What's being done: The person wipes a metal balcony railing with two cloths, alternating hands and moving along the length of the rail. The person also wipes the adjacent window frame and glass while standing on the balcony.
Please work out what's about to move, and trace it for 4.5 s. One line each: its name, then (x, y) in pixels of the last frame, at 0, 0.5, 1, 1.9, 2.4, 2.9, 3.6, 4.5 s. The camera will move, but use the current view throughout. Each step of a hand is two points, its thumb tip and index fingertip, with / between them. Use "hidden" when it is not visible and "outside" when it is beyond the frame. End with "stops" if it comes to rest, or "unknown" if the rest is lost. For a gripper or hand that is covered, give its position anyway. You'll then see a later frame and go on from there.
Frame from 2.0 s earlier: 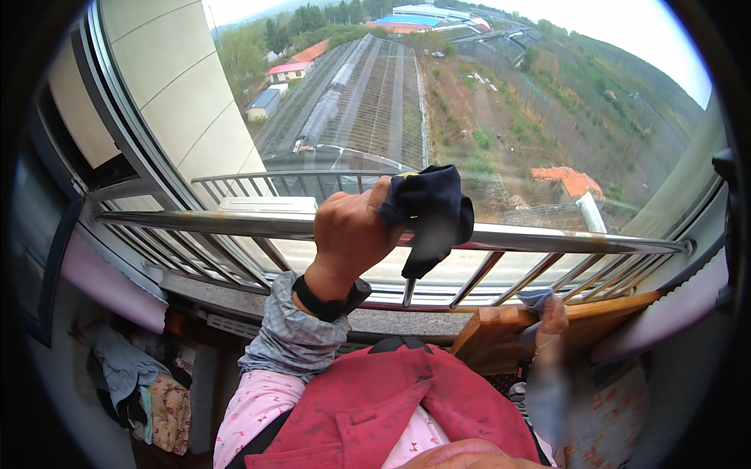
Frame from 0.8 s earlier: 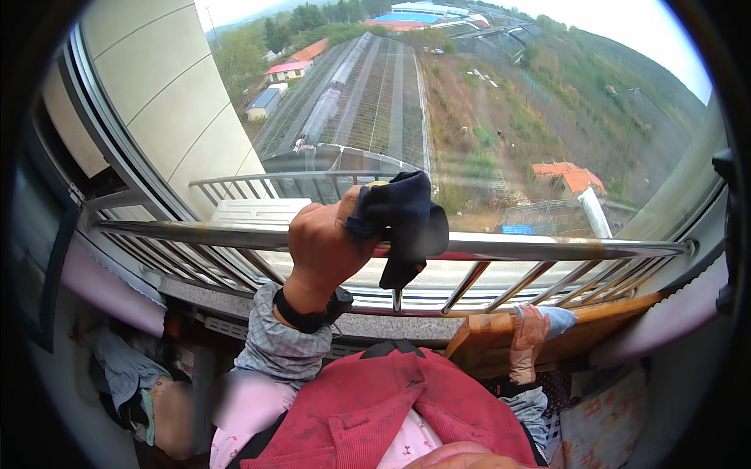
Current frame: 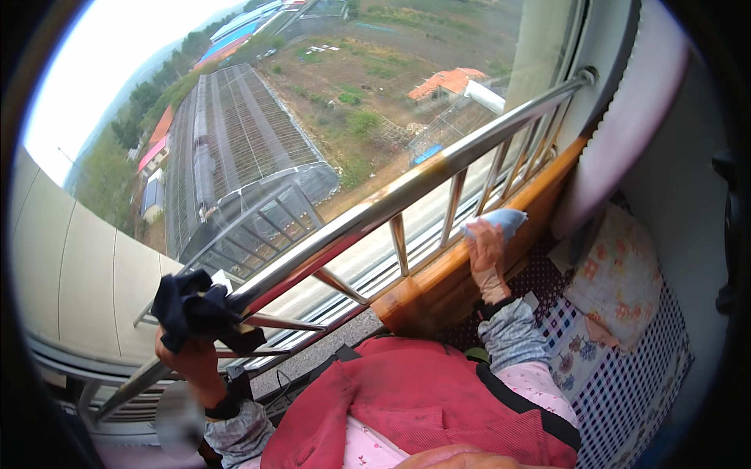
dark navy cloth: (199, 311) (195, 315) (205, 311) (236, 284) (237, 286) (222, 297) (198, 312) (211, 307)
light blue cloth: (498, 224) (552, 173) (549, 178) (404, 171) (430, 169) (403, 196) (548, 105) (338, 244)
left hand: (200, 319)/(188, 305) (223, 300)/(214, 288) (213, 298)/(200, 287) (235, 294)/(193, 279) (220, 290)/(195, 280) (218, 298)/(195, 292) (218, 295)/(206, 290) (225, 299)/(211, 279)
right hand: (469, 237)/(470, 227) (541, 173)/(546, 168) (534, 180)/(540, 171) (386, 189)/(388, 170) (398, 184)/(394, 164) (353, 230)/(348, 216) (551, 84)/(553, 81) (289, 280)/(271, 270)

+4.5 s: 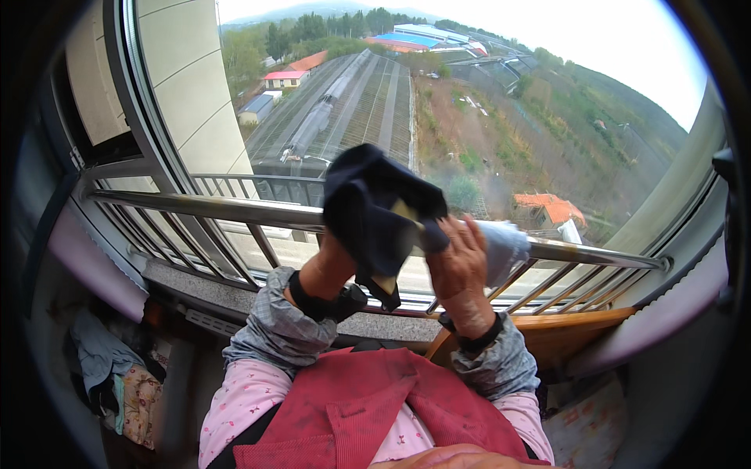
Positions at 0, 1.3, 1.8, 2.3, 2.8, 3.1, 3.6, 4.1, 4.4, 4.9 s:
dark navy cloth: (378, 213) (516, 202) (505, 207) (507, 209) (510, 208) (512, 208) (516, 210) (515, 209) (511, 207) (508, 208)
light blue cloth: (495, 249) (470, 245) (314, 226) (440, 238) (221, 211) (319, 223) (279, 219) (178, 203) (279, 217) (361, 226)
left hand: (399, 218)/(399, 197) (459, 250)/(444, 213) (304, 222)/(285, 196) (446, 233)/(419, 224) (206, 188)/(208, 194) (308, 206)/(303, 205) (262, 201)/(256, 199) (162, 183)/(169, 192) (265, 199)/(262, 199) (364, 215)/(336, 210)
right hand: (437, 247)/(435, 230) (511, 203)/(525, 187) (501, 209)/(515, 198) (502, 209)/(516, 197) (505, 210)/(516, 198) (507, 208)/(517, 199) (515, 209)/(520, 197) (511, 209)/(520, 200) stops

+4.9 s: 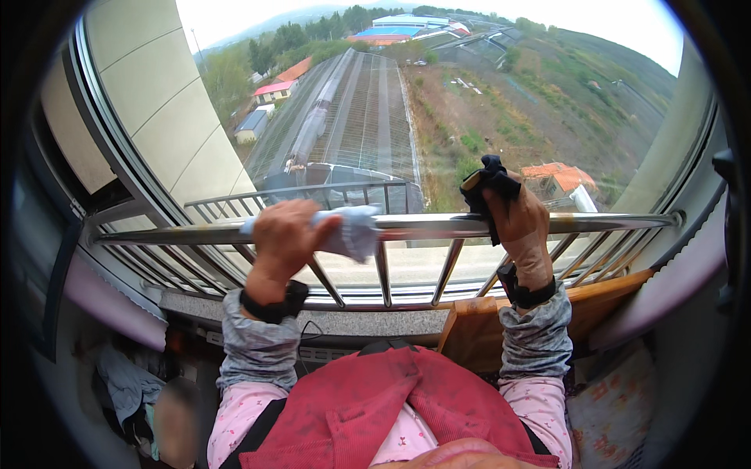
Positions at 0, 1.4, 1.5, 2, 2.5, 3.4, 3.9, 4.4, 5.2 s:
dark navy cloth: (489, 186) (630, 102) (587, 58) (524, 97) (422, 147) outside (658, 34) outside hidden
light blue cloth: (338, 230) (293, 230) (295, 229) (293, 231) (342, 231) (353, 231) (357, 229) stops
left hand: (337, 219)/(313, 217) (277, 210)/(268, 221) (278, 210)/(269, 221) (278, 211)/(269, 220) (330, 210)/(313, 222) (348, 215)/(326, 225) (354, 216)/(332, 224) stops
right hand: (488, 190)/(495, 176) (619, 96)/(625, 81) (578, 72)/(588, 47) (539, 110)/(526, 73) (447, 153)/(417, 132) outside (652, 28)/(662, 32) unknown

